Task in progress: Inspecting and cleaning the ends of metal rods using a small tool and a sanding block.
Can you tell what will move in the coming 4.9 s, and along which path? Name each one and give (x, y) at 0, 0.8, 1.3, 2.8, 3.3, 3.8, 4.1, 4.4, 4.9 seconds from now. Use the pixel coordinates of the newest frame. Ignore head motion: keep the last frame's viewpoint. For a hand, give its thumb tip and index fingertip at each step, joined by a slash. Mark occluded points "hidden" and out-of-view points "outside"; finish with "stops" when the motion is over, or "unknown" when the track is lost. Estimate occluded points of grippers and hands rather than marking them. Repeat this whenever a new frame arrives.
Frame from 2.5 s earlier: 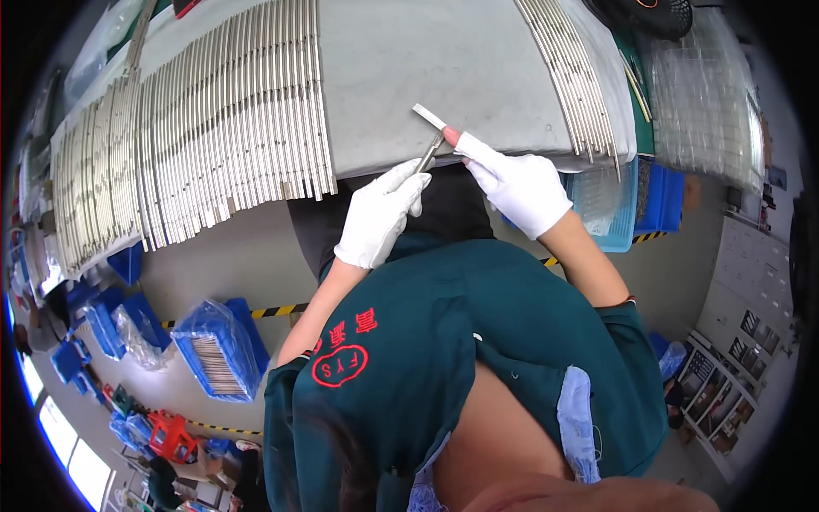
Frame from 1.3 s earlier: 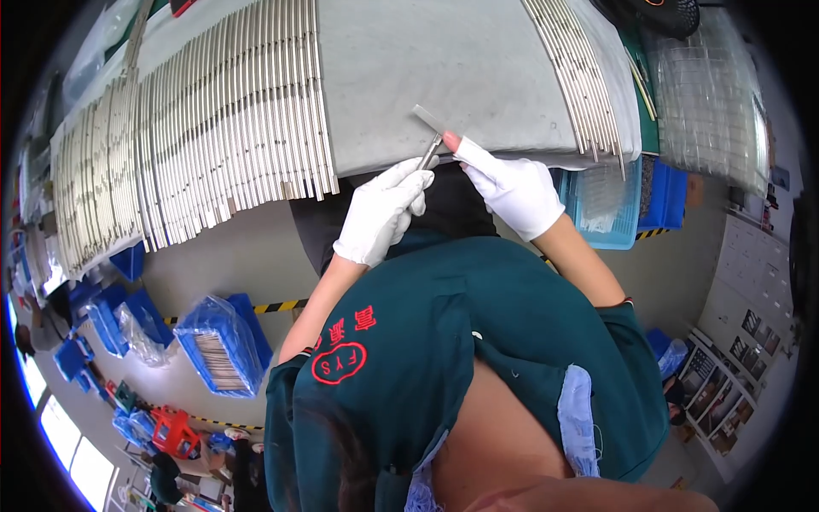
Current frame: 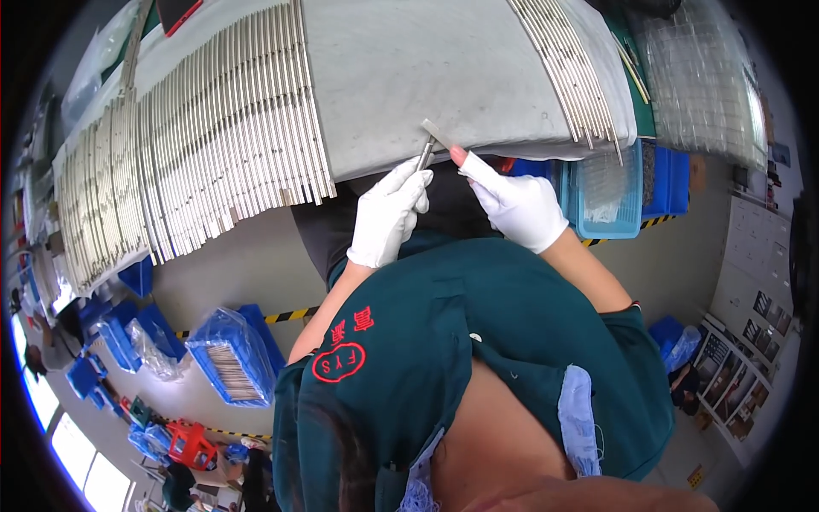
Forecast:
small flat metal file: (444, 140) (437, 139) (451, 151) (635, 99) (461, 68) (494, 44) (444, 118) (440, 131) (428, 128)
long steel rod: (420, 169) (423, 169) (421, 170) (506, 49) (413, 52) (468, 32) (478, 48) stops
long steel rod: (315, 95) (315, 95) (315, 95) (315, 95) (270, 136) (401, 155) (395, 170) stops
left hand: (424, 174)/(428, 163) (428, 175)/(429, 161) (424, 175)/(429, 163) (352, 182)/(342, 128) (300, 161)/(296, 149) (405, 159)/(421, 175) (398, 173)/(413, 175) (402, 178)/(412, 167) (405, 180)/(414, 168)
right hand: (474, 178)/(454, 146) (474, 173)/(451, 147) (475, 178)/(456, 150) (615, 106)/(599, 103) (468, 118)/(469, 88) (506, 101)/(504, 65) (479, 154)/(457, 121) (478, 165)/(455, 136) (463, 163)/(441, 144)

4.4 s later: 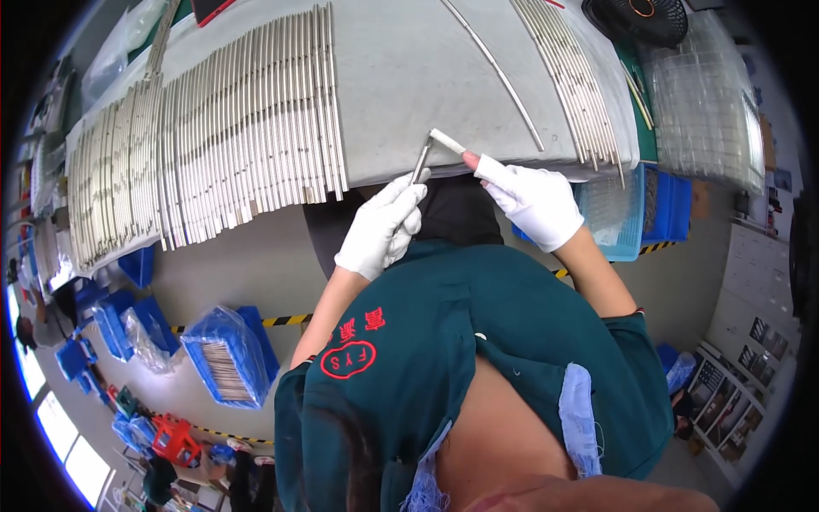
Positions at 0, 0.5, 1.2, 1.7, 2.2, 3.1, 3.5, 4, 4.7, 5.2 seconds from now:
small flat metal file: (456, 147) (444, 144) (428, 134) (455, 159) (452, 120) (434, 129) (445, 144) (456, 158) (441, 133) (477, 128)
long steel rod: (413, 183) (416, 183) (416, 182) (418, 184) (419, 181) (420, 179) (422, 180) (423, 180) (424, 178) (452, 203)
left hand: (417, 189)/(426, 180) (419, 191)/(428, 181) (420, 192)/(427, 181) (420, 192)/(427, 180) (420, 192)/(428, 182) (421, 190)/(432, 182) (421, 192)/(432, 182) (421, 190)/(429, 182) (422, 190)/(429, 179) (443, 210)/(446, 198)
right hand: (488, 181)/(469, 153) (475, 179)/(455, 160) (469, 180)/(447, 156) (481, 188)/(461, 164) (470, 174)/(458, 140) (462, 184)/(447, 154) (465, 186)/(453, 157) (481, 192)/(464, 171) (471, 181)/(457, 155) (486, 171)/(480, 151)

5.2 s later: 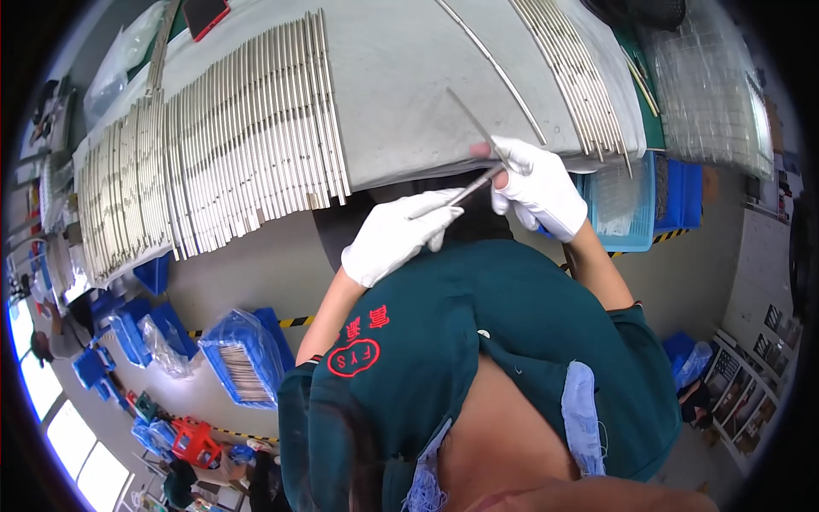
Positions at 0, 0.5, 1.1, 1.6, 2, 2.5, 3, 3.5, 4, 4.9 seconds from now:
small flat metal file: (476, 124) (649, 88) (473, 91) (464, 130) (442, 145) (446, 160) (430, 150) (446, 152) (462, 154) (423, 138)
long steel rod: (450, 204) (554, 45) (507, 69) stops
long steel rod: (333, 100) (333, 100) (309, 103) (413, 186) (416, 186) (420, 173) stops
left hand: (447, 208)/(450, 195) (366, 186)/(347, 133) (320, 108)/(335, 81) (419, 193)/(431, 214) (421, 180)/(426, 191) (418, 178)/(437, 177) (419, 179)/(437, 181) (422, 179)/(438, 177) (418, 177)/(437, 175) (413, 175)/(438, 176)
right hand: (487, 167)/(481, 147) (628, 114)/(613, 100) (497, 139)/(487, 104) (496, 175)/(479, 141) (487, 179)/(464, 153) (493, 187)/(465, 166) (485, 181)/(451, 159) (483, 182)/(456, 157) (501, 187)/(476, 160) (475, 180)/(448, 155)

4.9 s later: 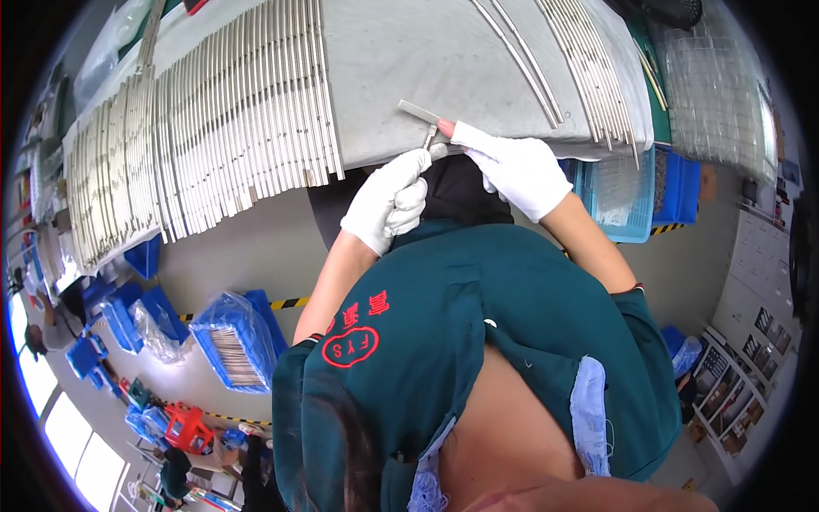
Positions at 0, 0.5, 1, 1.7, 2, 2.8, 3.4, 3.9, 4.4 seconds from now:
small flat metal file: (427, 116) (459, 133) (465, 131) (432, 112) (465, 103) (440, 124) (545, 119) (613, 76) (543, 62)
long steel rod: (425, 151) (426, 153) (425, 152) (426, 151) (431, 152) (433, 153) (459, 194) (552, 32) (538, 35)
long steel rod: (330, 83) (330, 83) (330, 83) (330, 83) (330, 83) (330, 83) (330, 83) (330, 83) (319, 151)
left hand: (416, 154)/(442, 156) (420, 157)/(442, 155) (417, 154)/(441, 155) (422, 160)/(440, 157) (425, 161)/(441, 157) (424, 161)/(435, 166) (472, 197)/(462, 131) (347, 162)/(352, 115) (330, 219)/(275, 165)
right hand: (480, 162)/(453, 136) (489, 169)/(465, 137) (497, 172)/(477, 143) (469, 165)/(448, 134) (485, 165)/(470, 131) (469, 172)/(452, 136) (536, 150)/(523, 156) (588, 104)/(585, 104) (550, 118)/(555, 76)

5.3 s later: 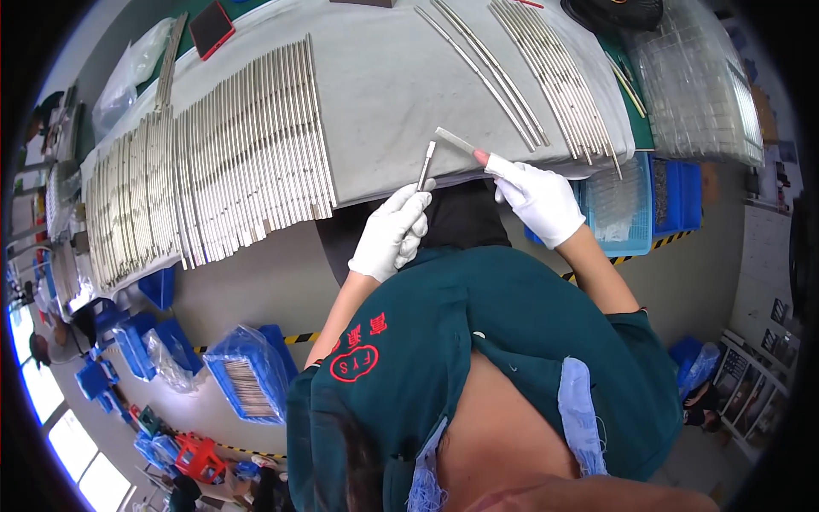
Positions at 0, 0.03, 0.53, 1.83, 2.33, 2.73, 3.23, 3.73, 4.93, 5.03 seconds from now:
small flat metal file: (463, 145) (462, 151) (452, 165) (432, 154) (456, 165) (440, 144) (460, 137) (451, 157) (488, 116) (472, 134)
long steel rod: (417, 192) (417, 193) (419, 196) (419, 193) (420, 192) (421, 192) (421, 193) (424, 192) (420, 221) (413, 225)
left hand: (421, 195)/(433, 195) (423, 196)/(434, 192) (423, 199)/(426, 188) (424, 199)/(425, 187) (425, 197)/(433, 191) (426, 195)/(431, 188) (429, 198)/(430, 187) (429, 196)/(432, 185) (441, 218)/(443, 206) (446, 221)/(450, 200)
right hand: (499, 186)/(477, 155) (499, 188)/(476, 157) (500, 192)/(472, 175) (477, 187)/(450, 167) (484, 189)/(463, 166) (477, 182)/(456, 154) (490, 181)/(473, 151) (477, 194)/(460, 166) (483, 175)/(480, 146) (481, 179)/(475, 181)

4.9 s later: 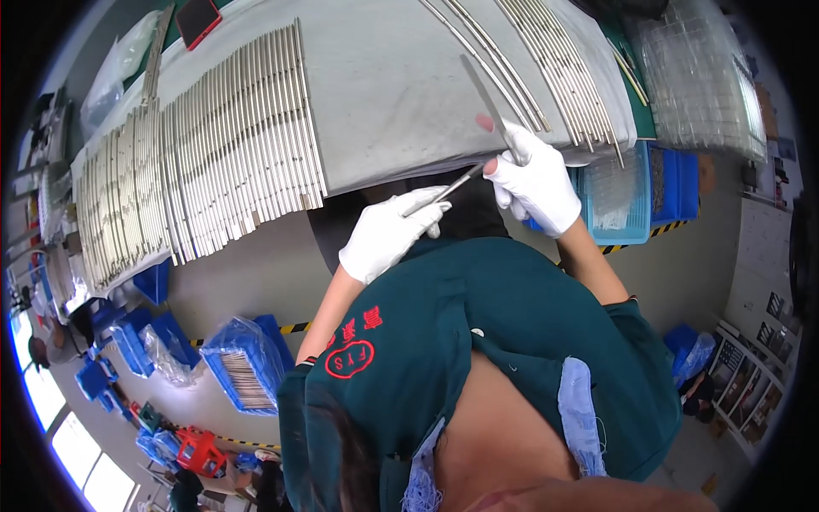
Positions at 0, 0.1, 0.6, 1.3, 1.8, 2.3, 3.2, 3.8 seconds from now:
small flat metal file: (486, 100) (469, 119) (615, 85) (479, 89) (476, 123) (437, 151) (445, 148) (423, 146)
long steel rod: (416, 210) (409, 215) (471, 62) (482, 62) stops
long steel rod: (310, 105) (310, 105) (310, 105) (271, 154) (408, 183) stops
left hand: (437, 206)/(439, 193) (443, 210)/(446, 187) (370, 160)/(327, 96) (265, 162)/(233, 112) (418, 177)/(429, 198) (408, 185)/(421, 176) (412, 188)/(420, 181) (415, 188)/(418, 179)
right hand: (481, 162)/(478, 131) (479, 166)/(472, 168) (589, 117)/(570, 110) (499, 141)/(494, 99) (505, 168)/(488, 136) (480, 181)/(459, 159) (478, 178)/(459, 156) (474, 179)/(447, 158)

